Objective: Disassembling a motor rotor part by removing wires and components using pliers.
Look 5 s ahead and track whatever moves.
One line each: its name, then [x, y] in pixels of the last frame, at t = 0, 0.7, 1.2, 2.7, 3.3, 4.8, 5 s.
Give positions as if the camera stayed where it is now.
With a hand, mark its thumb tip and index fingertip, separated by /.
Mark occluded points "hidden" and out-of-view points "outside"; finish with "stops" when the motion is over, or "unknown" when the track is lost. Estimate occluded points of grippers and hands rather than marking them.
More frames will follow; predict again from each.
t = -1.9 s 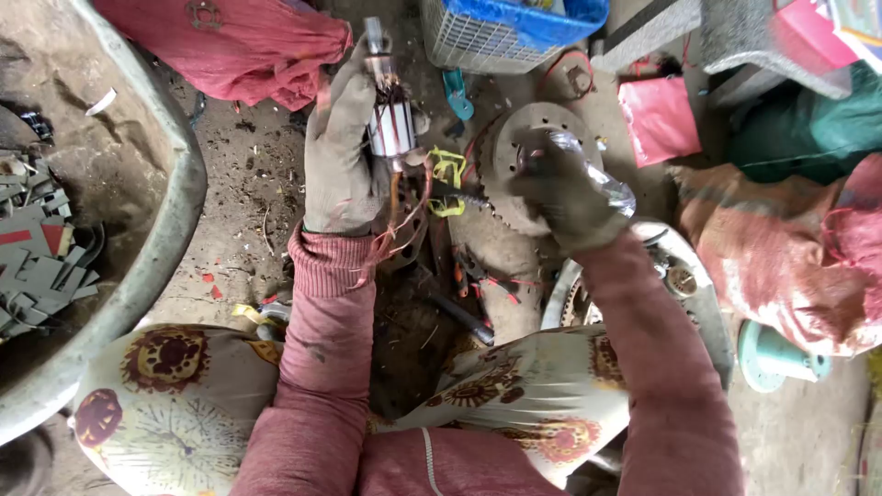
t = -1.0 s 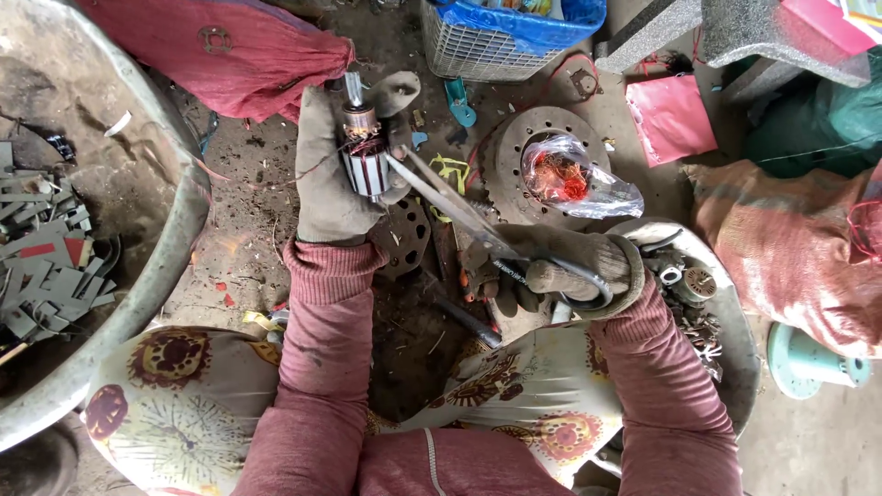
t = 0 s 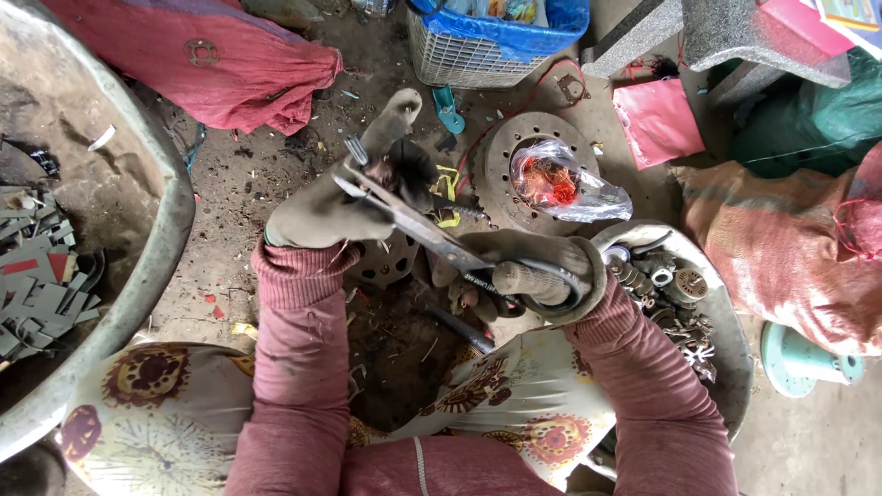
motor rotor with copper windings: [379, 172] [379, 200] [445, 143] [358, 258] [353, 255] hidden hidden
large black-handled scissors: [462, 256] [457, 233] [487, 170] [401, 266] [404, 274] [473, 270] [473, 270]
left hand: [390, 228]/[421, 124] [354, 134]/[383, 75] [427, 140]/[453, 119] [370, 268]/[352, 247] [363, 265]/[350, 246] [384, 239]/[364, 209] [373, 286]/[370, 236]
right hand: [507, 280]/[444, 274] [444, 282]/[432, 231] [469, 210]/[462, 182] [419, 276]/[409, 263] [406, 290]/[400, 284] [557, 207]/[546, 202] [501, 209]/[498, 199]

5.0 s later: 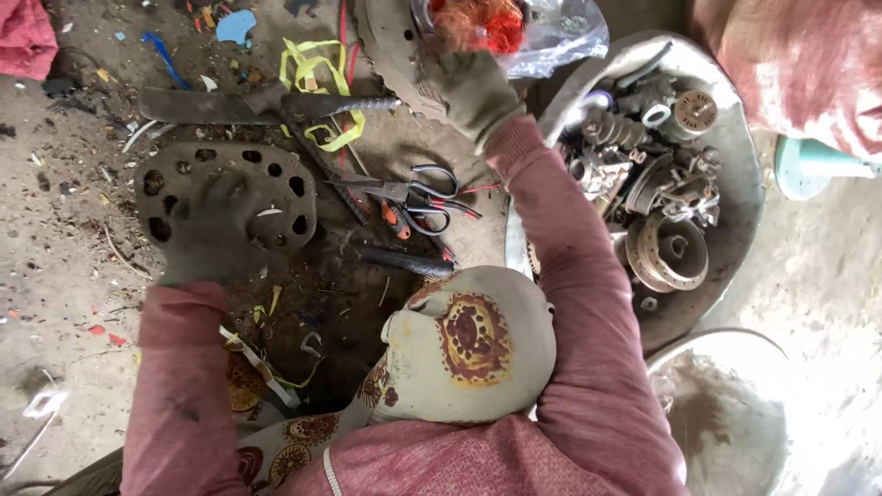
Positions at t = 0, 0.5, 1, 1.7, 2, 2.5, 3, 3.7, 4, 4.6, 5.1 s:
motor rotor with copper windings: hidden hidden [244, 215] [207, 164] [57, 175] outside outside [13, 247] outside outside outside
large black-handled scissors: [407, 194] [407, 194] [407, 194] [432, 203] [500, 160] [128, 448] [168, 321] [146, 323] [11, 453] [178, 431] [110, 465]
left hand: [289, 254]/[260, 186] [264, 242]/[263, 201] [234, 194]/[240, 181] [225, 181]/[197, 120] [77, 208]/[35, 90] outside outside outside outside outside outside
right hand: [437, 88]/[429, 72] [449, 92]/[470, 29] [452, 211]/[422, 165] [461, 210]/[435, 165] [442, 247]/[427, 62] [237, 395]/[185, 319] [170, 292]/[108, 239] [144, 271]/[62, 230] [118, 360]/[17, 349] [277, 423]/[239, 349] [192, 491]/[203, 329]

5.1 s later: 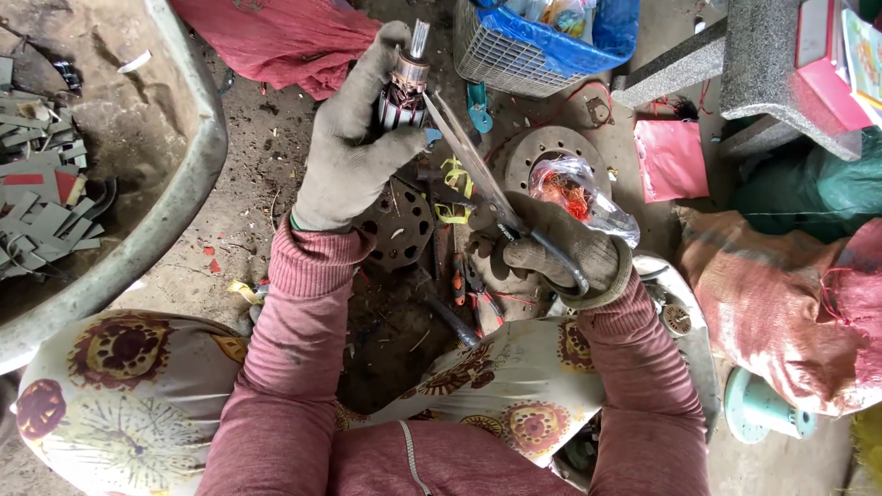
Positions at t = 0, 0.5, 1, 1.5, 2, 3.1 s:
motor rotor with copper windings: [407, 94] [412, 99] [415, 110] [431, 136] [438, 135] [492, 165]
large black-handled scissors: [513, 220] [512, 221] [504, 221] [525, 197] [519, 206] [599, 122]
left hand: [420, 139]/[398, 44] [423, 137]/[394, 41] [438, 144]/[405, 58] [453, 172]/[424, 85] [461, 181]/[434, 78] [483, 170]/[495, 105]
right hand: [514, 256]/[478, 225] [502, 258]/[484, 217] [484, 257]/[487, 219] [504, 210]/[538, 160] [486, 219]/[512, 174] [534, 158]/[548, 120]

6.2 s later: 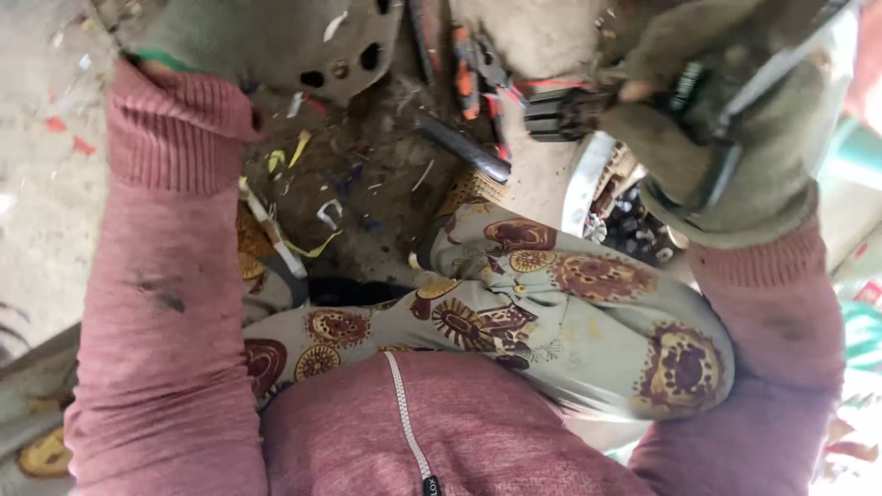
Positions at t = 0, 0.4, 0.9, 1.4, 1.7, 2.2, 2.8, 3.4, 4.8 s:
motor rotor with copper windings: [572, 113] [615, 129] [674, 91] outside hidden hidden hidden hidden hidden
large black-handled scissors: [737, 96] [825, 62] outside outside [663, 276] [620, 223] [619, 226] [625, 233] [629, 253]
left hand: [433, 76]/[440, 25] [550, 141]/[578, 106] [504, 85]/[522, 36] [580, 139]/outside unknown
right hand: [615, 113]/[673, 63] [730, 87]/[773, 27] [791, 38]/outside [879, 133]/outside [617, 361]/[589, 278] [590, 327]/[543, 208] [591, 367]/[546, 202] [611, 387]/[548, 198] [626, 416]/[543, 211]

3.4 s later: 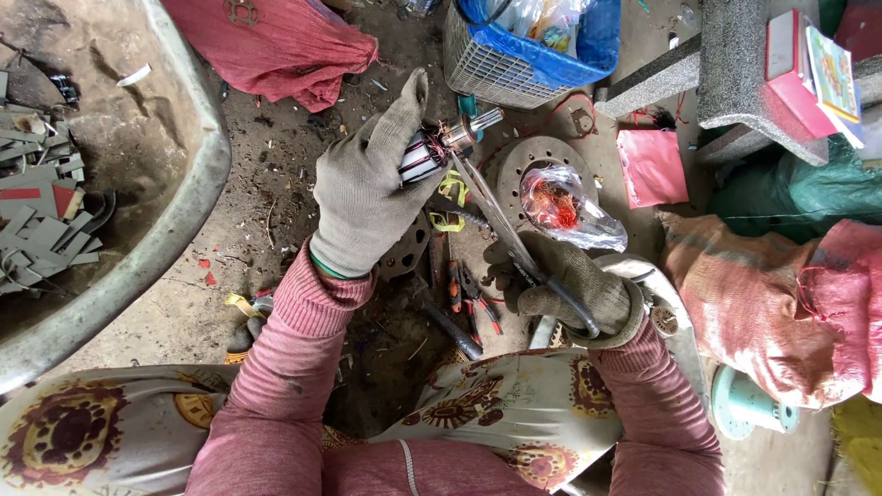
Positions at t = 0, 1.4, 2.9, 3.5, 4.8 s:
motor rotor with copper windings: [436, 149] [412, 148] [424, 180] [441, 188] [431, 173]
left hand: [448, 156]/[417, 73] [427, 205]/[435, 134] [397, 153]/[446, 134] [415, 149]/[458, 145] [404, 130]/[417, 143]
right hand: [523, 307]/[494, 258] [529, 314]/[492, 264] [514, 318]/[490, 266] [492, 280]/[512, 215] [509, 307]/[488, 259]

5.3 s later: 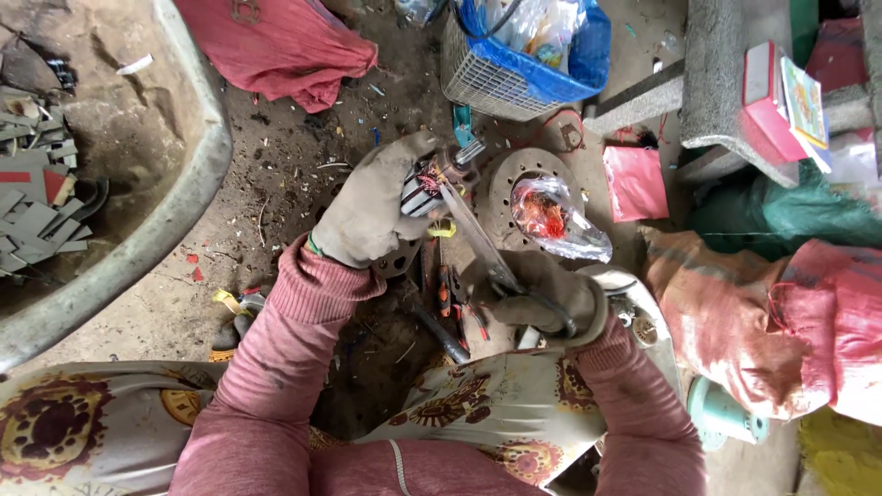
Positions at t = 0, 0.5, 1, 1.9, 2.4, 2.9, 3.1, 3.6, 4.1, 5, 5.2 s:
motor rotor with copper windings: [434, 180] [440, 178] [435, 215] [439, 183] [441, 193] [425, 173] [430, 173] [419, 208] [475, 283] [459, 153] [454, 136]
large black-handled scissors: [503, 273] [516, 263] [504, 255] [513, 242] [521, 239] [500, 255] [498, 253] [484, 287] [484, 369] [433, 271] [422, 251]
left hand: [425, 158]/[444, 167] [410, 137]/[417, 151] [444, 216]/[452, 175] [448, 229]/[454, 191] [443, 221]/[454, 183] [419, 190]/[416, 170] [433, 212]/[430, 185] [415, 270]/[458, 214] [454, 301]/[484, 266] [449, 197]/[439, 116] [447, 183]/[435, 94]
right hand: [502, 314]/[470, 287] [494, 288]/[502, 253] [497, 254]/[511, 234] [495, 259]/[508, 231] [504, 234]/[514, 221] [488, 266]/[508, 259] [487, 261]/[501, 256] [470, 310]/[470, 303] [498, 368]/[477, 365] [430, 232]/[434, 231] [505, 146]/[507, 116]

